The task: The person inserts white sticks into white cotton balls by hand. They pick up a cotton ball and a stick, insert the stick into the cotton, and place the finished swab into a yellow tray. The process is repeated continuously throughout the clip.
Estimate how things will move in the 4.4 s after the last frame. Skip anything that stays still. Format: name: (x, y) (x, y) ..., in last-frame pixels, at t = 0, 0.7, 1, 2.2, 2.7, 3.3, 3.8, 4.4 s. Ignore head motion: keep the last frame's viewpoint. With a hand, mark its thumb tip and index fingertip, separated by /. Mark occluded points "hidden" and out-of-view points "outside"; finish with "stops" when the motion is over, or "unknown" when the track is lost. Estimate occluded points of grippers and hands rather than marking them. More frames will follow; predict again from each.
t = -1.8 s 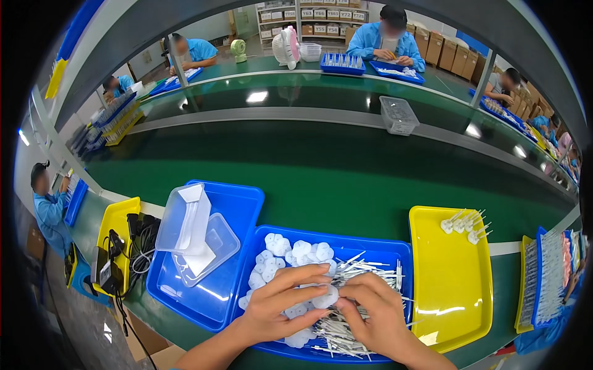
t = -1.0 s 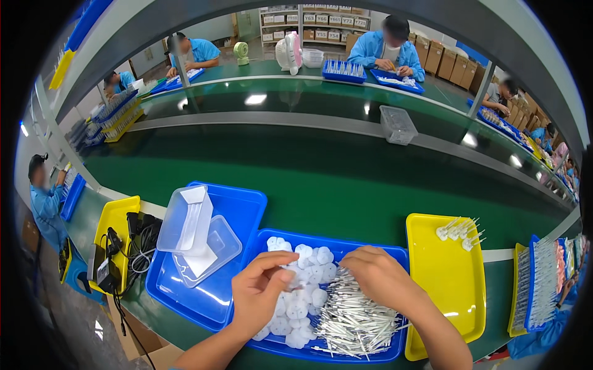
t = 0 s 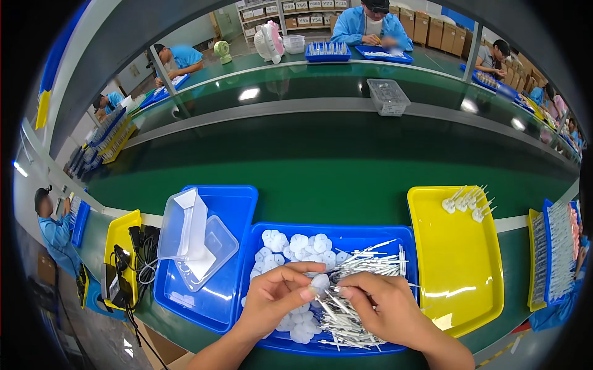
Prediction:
white round plastic disc: (320, 284) (317, 286) (318, 284) (327, 293) (321, 292) (323, 296) (311, 278) (467, 223)
white stick with metal tip: (337, 289) (334, 287) (332, 291) (336, 294) hidden hidden (326, 295) (478, 216)
left hand: (311, 294)/(312, 283) (303, 288)/(308, 283) (315, 299)/(314, 284) (318, 309)/(324, 294) (324, 308)/(324, 284) (324, 308)/(331, 297) (299, 285)/(307, 270) (296, 286)/(293, 266)
right hand: (347, 293)/(347, 286) (344, 295)/(347, 289) (340, 298)/(344, 290) (337, 298)/(347, 296) (339, 296)/(340, 288) (342, 298)/(339, 290) (339, 298)/(333, 283) (471, 223)/(473, 222)

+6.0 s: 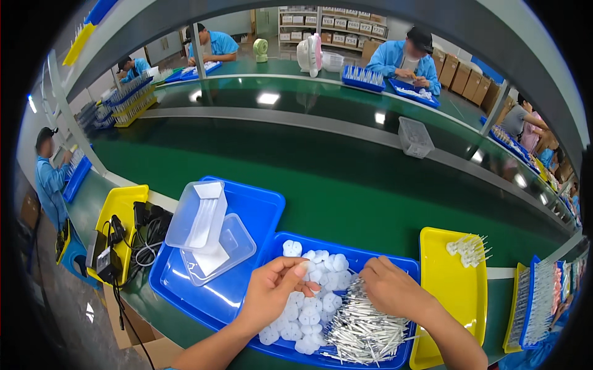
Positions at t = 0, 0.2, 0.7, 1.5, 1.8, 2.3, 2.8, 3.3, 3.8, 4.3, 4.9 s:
white round plastic disc: (304, 274) (307, 273) (333, 305) hidden hidden (334, 312) (328, 302) (333, 303) (337, 307) stops
bunch of white sticks: hidden (383, 261) (401, 274) (376, 293) (380, 291) (394, 283) (360, 314) (361, 316) (362, 315) (358, 319) (367, 318)
left hand: (301, 268)/(309, 267) (303, 270)/(311, 269) (327, 309)/(334, 302) (351, 346)/(364, 337) (341, 341)/(353, 331) (326, 315)/(333, 307) (317, 302)/(322, 297) (328, 314)/(329, 301) (329, 321)/(335, 306) (331, 323)/(341, 310) (339, 326)/(344, 301)
right hand: (370, 285)/(366, 276) (381, 272)/(379, 267) (399, 272)/(385, 274) (369, 297)/(355, 288) (371, 293)/(359, 287) (387, 284)/(378, 276) (342, 316)/(351, 308) (346, 316)/(350, 310) (350, 318)/(355, 313) (351, 321)/(355, 312) (348, 317)/(354, 306)

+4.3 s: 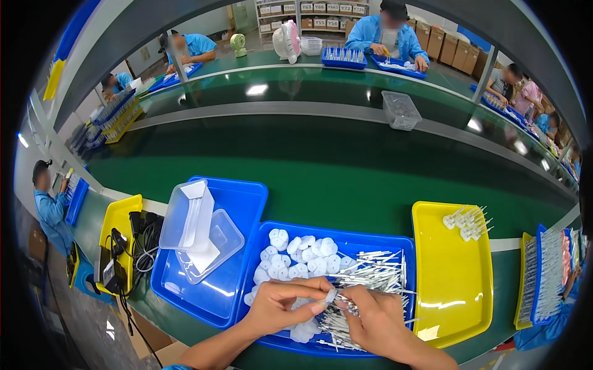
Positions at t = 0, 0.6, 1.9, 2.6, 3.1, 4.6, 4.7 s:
white round plastic disc: (330, 297) (326, 296) (323, 295) (319, 281) (317, 285) (322, 291) (323, 290)
bunch of white sticks: (348, 304) (357, 304) (352, 299) (354, 293) (353, 301) (350, 300) (348, 302)
left hand: (320, 310)/(330, 296) (327, 313)/(328, 287) (322, 307)/(326, 283) (309, 288)/(312, 280) (310, 299)/(311, 282) (315, 308)/(319, 291) (317, 307)/(322, 290)

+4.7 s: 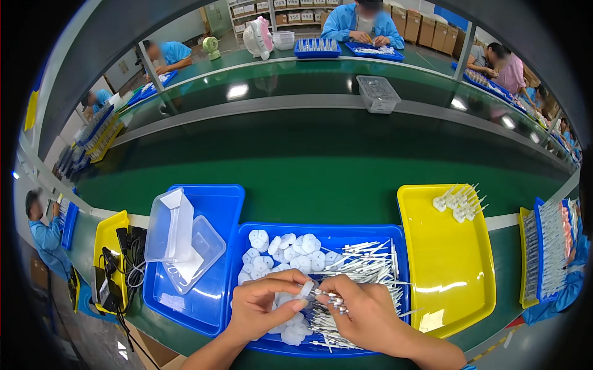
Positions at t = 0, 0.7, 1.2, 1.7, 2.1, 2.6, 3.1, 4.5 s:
bunch of white sticks: (335, 301) (330, 303) (348, 291) (346, 310) (344, 308) (337, 297) (338, 299) (346, 289)
left hand: (302, 308)/(303, 290) (304, 306)/(309, 291) (307, 310)/(303, 287) (311, 313)/(313, 297) (313, 314)/(317, 292) (290, 286)/(298, 273) (291, 292)/(294, 285) (307, 308)/(300, 289)
right hand: (329, 306)/(325, 289) (338, 306)/(328, 290) (340, 290)/(333, 275) (329, 308)/(324, 293) (325, 307)/(322, 296) (326, 301)/(323, 289) (324, 300)/(324, 287) (340, 287)/(334, 273)

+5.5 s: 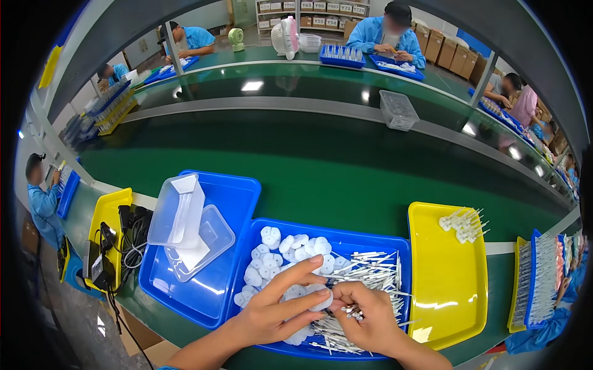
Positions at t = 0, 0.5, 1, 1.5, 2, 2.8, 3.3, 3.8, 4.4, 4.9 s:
white round plastic disc: (321, 299) (317, 278) (450, 241) (454, 234) stops
white round plastic disc: hidden hidden hidden (290, 265) (316, 287) (318, 289) (320, 298) stops
bunch of white sticks: (352, 312) (426, 272) (463, 244) (425, 258) (352, 299) (346, 299) (349, 303) (343, 310) (353, 307) (352, 306)
left hand: (320, 314)/(330, 293) (300, 283)/(323, 272) (286, 286)/(287, 262) (283, 267)/(283, 255) (303, 291)/(309, 286) (313, 305)/(316, 289) (311, 314)/(319, 298) (315, 318)/(322, 299) (319, 314)/(324, 290) (319, 315)/(325, 299)
right hand: (333, 310)/(334, 293) (326, 311)/(328, 282) (455, 243)/(459, 243) (415, 260)/(412, 250) (336, 302)/(336, 289) (335, 303)/(336, 294) (334, 309)/(335, 303) (336, 311)/(336, 302) (343, 306)/(340, 295) (339, 307)/(337, 296)

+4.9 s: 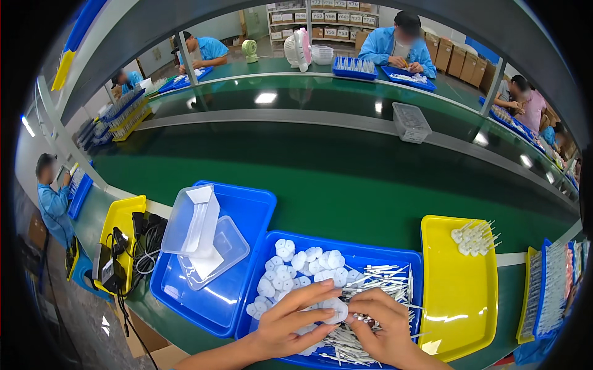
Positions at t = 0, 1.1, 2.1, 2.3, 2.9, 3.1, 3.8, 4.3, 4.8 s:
white round plastic disc: (334, 311) (329, 292) (333, 304) (332, 307) (335, 309) (333, 309) (337, 314) (310, 288) (328, 298)
bunch of white sticks: (364, 319) (364, 307) (363, 314) (362, 315) (362, 316) (366, 317) (366, 320) (367, 299) (369, 316)
left hand: (330, 327)/(338, 312) (316, 297)/(324, 287) (326, 320)/(331, 306) (325, 322)/(332, 308) (327, 327)/(334, 308) (332, 327)/(337, 302) (336, 326)/(343, 308) (303, 278)/(314, 279) (316, 306)/(321, 298)
right hand: (351, 320)/(350, 309) (352, 310)/(351, 300) (348, 318)/(350, 311) (346, 321)/(349, 311) (348, 316)/(352, 309) (348, 315)/(350, 307) (350, 315)/(349, 307) (362, 304)/(358, 296) (350, 314)/(349, 301)

